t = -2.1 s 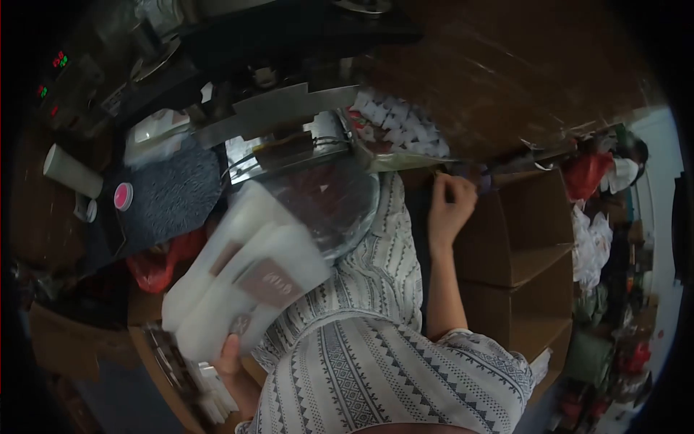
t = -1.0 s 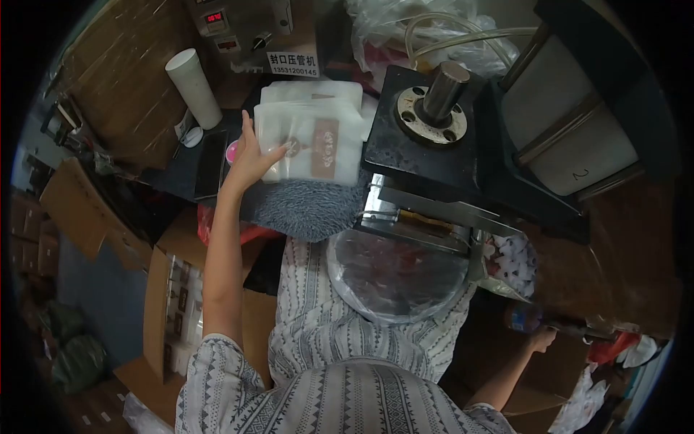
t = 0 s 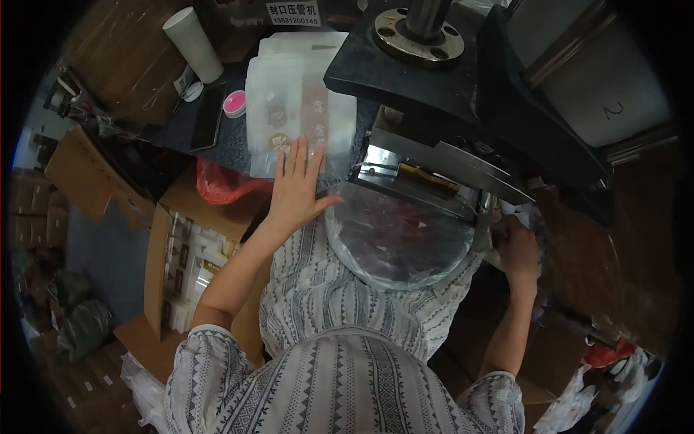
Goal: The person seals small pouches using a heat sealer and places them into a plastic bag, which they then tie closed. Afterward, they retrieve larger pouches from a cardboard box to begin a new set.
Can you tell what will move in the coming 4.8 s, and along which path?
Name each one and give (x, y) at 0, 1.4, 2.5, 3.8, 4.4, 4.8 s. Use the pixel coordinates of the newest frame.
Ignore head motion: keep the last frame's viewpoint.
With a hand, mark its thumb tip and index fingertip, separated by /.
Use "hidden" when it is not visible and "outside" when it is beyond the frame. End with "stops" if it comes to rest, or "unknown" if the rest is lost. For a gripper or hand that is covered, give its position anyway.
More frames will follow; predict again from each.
clear pouch with gold print: (298, 143) (409, 233) (402, 232) hidden hidden hidden
clear pouch with gold print: hidden hidden (300, 148) (411, 226) hidden hidden
clear pouch with gold print: hidden hidden hidden hidden (360, 223) (410, 230)
left hand: (327, 181)/(318, 148) (411, 203)/(410, 207) (319, 185)/(317, 156) (357, 160)/(332, 124) (357, 234)/(360, 228) (414, 212)/(409, 215)
right hand: (501, 235)/(501, 224) (378, 283)/(379, 266) (496, 218)/(497, 208) (505, 221)/(506, 210) (435, 237)/(429, 218) (473, 230)/(478, 208)

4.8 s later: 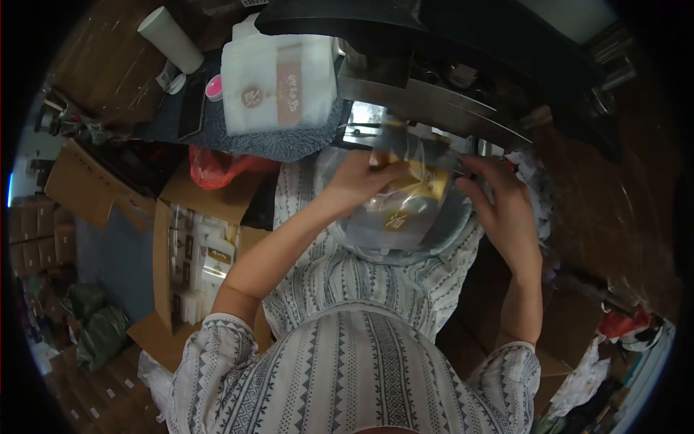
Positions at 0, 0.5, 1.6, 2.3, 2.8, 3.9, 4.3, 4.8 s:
clear pouch with gold print: hidden (286, 124) (401, 184) hidden hidden hidden hidden hidden
clear pouch with gold print: hidden hidden (279, 90) (365, 194) (402, 186) hidden hidden hidden
clear pouch with gold print: hidden hidden hidden hidden hidden hidden (283, 118) (344, 182)
left hand: (404, 168)/(400, 174) (316, 160)/(307, 128) (329, 131)/(305, 106) (367, 211)/(369, 205) (354, 121)/(340, 106) (399, 158)/(400, 169) (294, 163)/(292, 145) (330, 202)/(334, 194)
right hand: (469, 182)/(471, 157) (501, 176)/(502, 160) (503, 168)/(504, 160) (419, 197)/(412, 175) (514, 178)/(515, 166) (501, 182)/(506, 164) (502, 183)/(504, 174) (404, 193)/(411, 182)

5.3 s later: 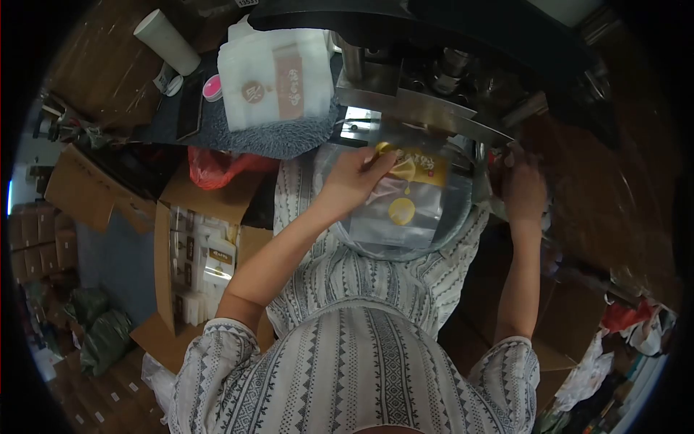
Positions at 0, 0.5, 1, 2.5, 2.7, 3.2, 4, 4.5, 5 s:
clear pouch with gold print: hidden (285, 144) (354, 178) hidden hidden hidden hidden hidden hidden
clear pouch with gold print: hidden hidden hidden (342, 169) (360, 182) (400, 188) (400, 188) hidden hidden
clear pouch with gold print: hidden hidden hidden hidden hidden hidden (329, 157) (389, 192) (399, 179)
white plastic spout: hidden hidden hidden (439, 173) (415, 190) (409, 184) (399, 175) hidden hidden
white plastic spout: hidden hidden hidden hidden hidden hidden (447, 156) (420, 164) hidden
left hand: (390, 160)/(392, 164) (291, 166)/(288, 157) (356, 202)/(354, 197) (325, 184)/(326, 174) (348, 204)/(350, 196) (375, 140)/(369, 141) (316, 175)/(318, 166) (377, 201)/(374, 195) (315, 122)/(295, 89)
right hand: (505, 167)/(510, 156) (500, 184)/(498, 173) (416, 196)/(410, 170) (448, 187)/(447, 162) (424, 197)/(419, 172) (511, 191)/(516, 177) (463, 172)/(459, 159) (433, 181)/(426, 160) (497, 184)/(495, 175)

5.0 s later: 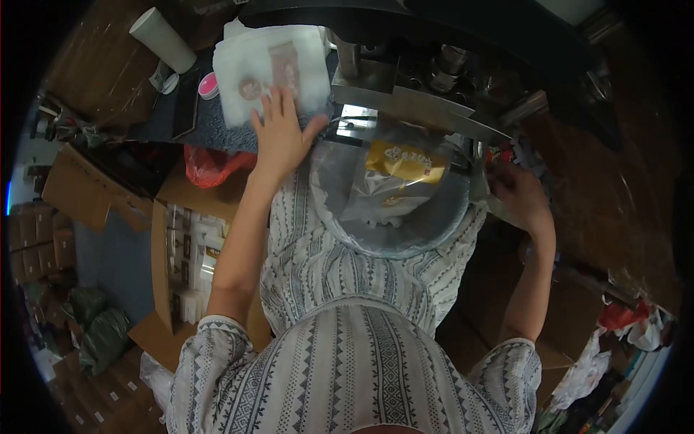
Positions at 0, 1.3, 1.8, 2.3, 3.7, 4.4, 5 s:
clear pouch with gold print: (273, 86) (395, 179) (395, 179) hidden hidden hidden hidden
clear pouch with gold print: hidden (278, 90) (320, 162) (401, 184) hidden hidden hidden
clear pouch with gold print: hidden hidden hidden hidden hidden (288, 129) (375, 185)
left hand: (311, 119)/(291, 86) (314, 129)/(295, 100) (306, 175)/(307, 166) (395, 157)/(398, 166) (398, 161)/(400, 169) (286, 156)/(287, 148) (367, 199)/(368, 190)
right hand: (495, 183)/(493, 174) (502, 174)/(505, 164) (431, 173)/(431, 148) (484, 168)/(490, 148) (498, 161)/(506, 145) (500, 168)/(495, 152) (414, 176)/(421, 161)

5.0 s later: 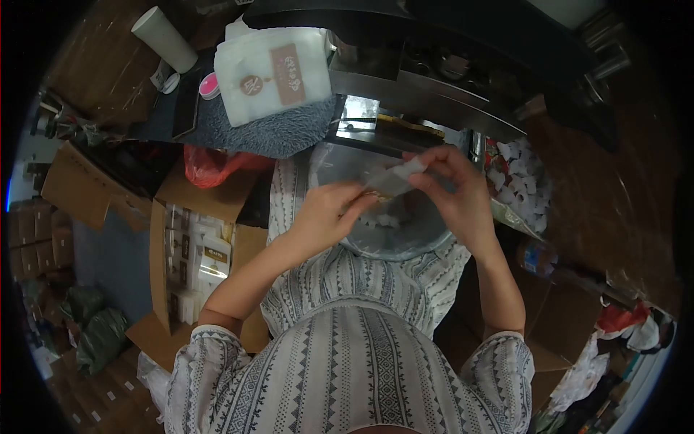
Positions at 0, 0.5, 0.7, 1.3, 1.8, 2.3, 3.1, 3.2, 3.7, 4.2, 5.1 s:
clear pouch with gold print: (374, 187) (398, 179) (398, 179) hidden hidden hidden hidden hidden hidden hidden hidden
clear pouch with gold print: hidden hidden (284, 126) (369, 189) (392, 179) (392, 179) hidden hidden hidden hidden hidden
clear pouch with gold print: hidden hidden hidden hidden hidden (297, 160) (397, 178) (397, 178) (397, 178) hidden hidden
clear pouch with gold print: hidden hidden hidden hidden hidden hidden hidden hidden (279, 118) (345, 180) (394, 180)
white plastic spout: hidden hidden hidden hidden hidden (408, 166) (408, 152) (408, 150) (408, 142) hidden hidden
left hand: (366, 201)/(367, 192) (313, 96)/(284, 72) (312, 159)/(298, 129) (351, 206)/(353, 197) (331, 116)/(318, 100) (287, 180)/(288, 167) (338, 109)/(338, 116) (299, 76)/(287, 64) (304, 154)/(302, 127) (348, 198)/(351, 188) (288, 170)/(289, 161)
right hand: (413, 178)/(420, 163) (499, 179)/(497, 169) (490, 177)/(489, 163) (403, 182)/(401, 156) (496, 180)/(497, 171) (411, 174)/(408, 155) (512, 171)/(516, 162) (509, 174)/(511, 163) (489, 175)/(493, 163) (400, 183)/(398, 159) (424, 178)/(420, 152)

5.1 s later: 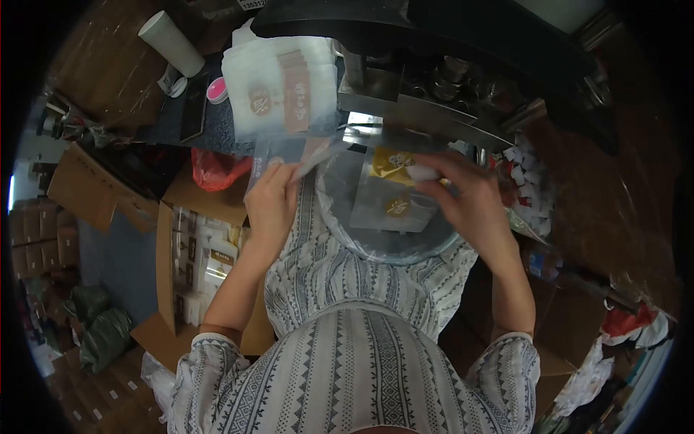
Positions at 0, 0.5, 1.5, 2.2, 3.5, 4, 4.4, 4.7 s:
clear pouch with gold print: (298, 155) (389, 202) (402, 175) hidden hidden hidden hidden hidden
clear pouch with gold print: hidden hidden (313, 160) (385, 196) hidden hidden hidden hidden
clear pouch with gold print: hidden hidden hidden hidden hidden (294, 110) (304, 171) (380, 201)
white plastic spout: (423, 171) (418, 142) (412, 141) hidden hidden hidden hidden hidden
white plastic spout: hidden hidden (481, 179) (408, 168) hidden hidden hidden hidden
white plastic spout: hidden hidden hidden hidden hidden hidden (393, 165) (409, 152)
left hand: (295, 175)/(296, 166) (388, 186)/(390, 181) (312, 180)/(311, 175) (374, 206)/(372, 203) (384, 192)/(382, 198) (328, 147)/(317, 119) (297, 184)/(297, 177) (371, 200)/(369, 199)
right hand: (429, 182)/(425, 157) (438, 183)/(441, 161) (473, 186)/(478, 177) (416, 177)/(423, 164) (436, 171)/(439, 145) (502, 180)/(505, 167) (403, 176)/(396, 155) (423, 175)/(421, 150)

